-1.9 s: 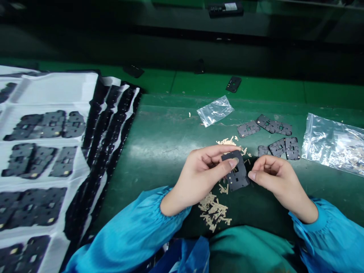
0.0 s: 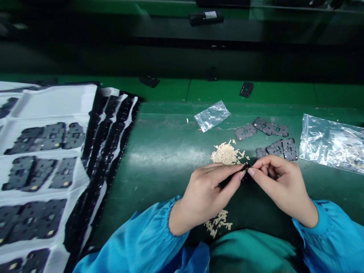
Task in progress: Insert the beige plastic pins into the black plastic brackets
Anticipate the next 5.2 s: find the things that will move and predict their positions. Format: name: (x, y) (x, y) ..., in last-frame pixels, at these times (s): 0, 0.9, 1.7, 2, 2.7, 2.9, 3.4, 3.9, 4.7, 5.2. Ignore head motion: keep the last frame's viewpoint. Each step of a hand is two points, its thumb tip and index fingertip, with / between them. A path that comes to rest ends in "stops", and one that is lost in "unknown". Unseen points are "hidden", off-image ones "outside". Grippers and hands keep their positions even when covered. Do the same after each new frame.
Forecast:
black plastic bracket: (241, 171) (236, 175) (240, 189) (238, 183) (238, 184) (236, 178) (236, 167) (233, 171) stops
left hand: (241, 175)/(247, 169) (244, 172)/(246, 168) (245, 186)/(250, 193) (243, 183)/(250, 177) (241, 178)/(248, 174) (242, 181)/(244, 164) (239, 166)/(240, 146) (235, 167)/(238, 149) stops
right hand: (252, 170)/(253, 172) (253, 175)/(248, 167) (251, 181)/(253, 185) (254, 176)/(256, 182) (255, 175)/(256, 178) (250, 181)/(253, 183) (246, 175)/(248, 177) (250, 176)/(252, 179) (248, 175)/(254, 181) (249, 177)/(254, 182)

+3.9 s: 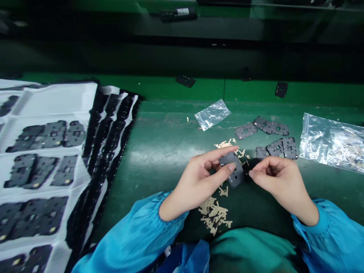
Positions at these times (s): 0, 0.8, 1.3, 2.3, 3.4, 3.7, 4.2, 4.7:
black plastic bracket: (233, 169) (233, 169) (233, 169) (234, 170) (231, 167) (234, 166) (238, 175) (242, 172)
left hand: (235, 165)/(238, 148) (233, 166)/(238, 149) (235, 166)/(239, 148) (237, 167)/(240, 149) (232, 164)/(235, 145) (236, 167)/(238, 149) (242, 169)/(243, 160) (245, 168)/(246, 158)
right hand: (251, 174)/(252, 178) (248, 174)/(254, 180) (249, 175)/(254, 180) (248, 175)/(253, 180) (244, 185)/(245, 179) (245, 174)/(249, 180) (249, 179)/(251, 186) (253, 178)/(246, 182)

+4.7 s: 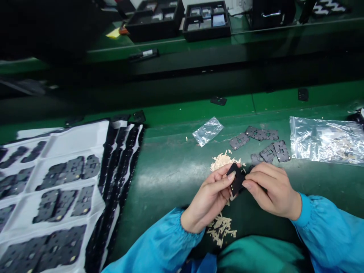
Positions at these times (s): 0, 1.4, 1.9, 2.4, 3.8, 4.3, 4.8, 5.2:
black plastic bracket: (257, 159) (257, 159) (257, 159) (255, 150) (245, 155) stops
small beige pin: hidden hidden hidden hidden hidden hidden (231, 198) (230, 183)
left hand: (238, 175)/(241, 166) (199, 132)/(199, 131) unknown
right hand: (246, 183)/(242, 188) (281, 84)/(286, 80) (284, 79)/(283, 80) (261, 147)/(265, 149) (242, 187)/(248, 180) (234, 196)/(233, 188) (234, 196)/(238, 197) (232, 185)/(238, 181)

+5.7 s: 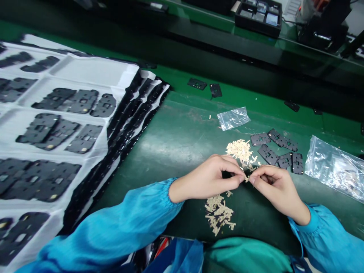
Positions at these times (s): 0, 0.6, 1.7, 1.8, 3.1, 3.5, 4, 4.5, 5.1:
black plastic bracket: (216, 90) (216, 90) (216, 90) (216, 90) (216, 90) (216, 90) (216, 90) (216, 90) (256, 101)
small beige pin: (246, 178) (245, 176) (243, 175) (249, 179) (242, 168) (241, 178) (239, 177) hidden hidden
left hand: (242, 178)/(247, 186) (243, 178)/(247, 184) (243, 179)/(245, 186) (245, 182)/(246, 189) (241, 172)/(240, 177) (238, 180)/(240, 188) (238, 181)/(236, 183) (239, 185)/(253, 169) (258, 104)/(248, 97)
right hand: (251, 179)/(249, 184) (248, 180)/(246, 180) (247, 179)/(246, 186) (249, 181)/(248, 186) (249, 170)/(248, 168) (245, 178)/(242, 183) (252, 170)/(252, 172) (247, 183)/(246, 185) (251, 187)/(250, 192)

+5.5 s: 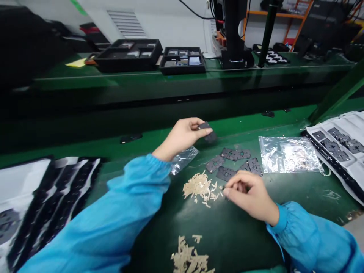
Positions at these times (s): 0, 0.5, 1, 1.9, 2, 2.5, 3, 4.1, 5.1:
black plastic bracket: (208, 133) (204, 194) (197, 210) (193, 217) (193, 210) (185, 201) (183, 211) stops
left hand: (218, 130)/(210, 131) (215, 195)/(219, 188) (202, 215)/(216, 203) (215, 217)/(213, 186) (220, 220)/(217, 201) (206, 199)/(210, 195) (204, 203)/(209, 182) (207, 207)/(211, 184) (207, 206)/(214, 186)
right hand: (226, 192)/(227, 190) (223, 195)/(226, 173) (222, 195)/(223, 173) (218, 202)/(222, 178) (221, 195)/(227, 172) (220, 196)/(225, 178) (226, 200)/(226, 204) (224, 205)/(228, 213) (221, 209)/(226, 213)

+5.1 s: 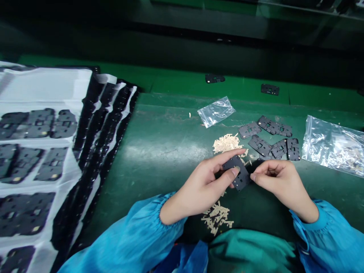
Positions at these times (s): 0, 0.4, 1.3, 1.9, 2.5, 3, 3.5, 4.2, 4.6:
black plastic bracket: (237, 173) (237, 173) (238, 173) (238, 168) (242, 172) (251, 179) (251, 171) (258, 121) (282, 81)
left hand: (240, 169)/(246, 151) (240, 170)/(246, 153) (240, 170)/(248, 151) (237, 166)/(245, 147) (246, 175)/(242, 182) (249, 182)/(252, 182) (244, 175)/(244, 177) (237, 153)/(234, 141) (213, 169)/(217, 171)
right hand: (251, 176)/(254, 182) (251, 176)/(254, 181) (251, 176)/(256, 179) (249, 178)/(251, 180) (252, 179)/(251, 176) (254, 167)/(256, 172) (256, 172)/(262, 180) (265, 124)/(270, 139) (259, 115)/(258, 113)

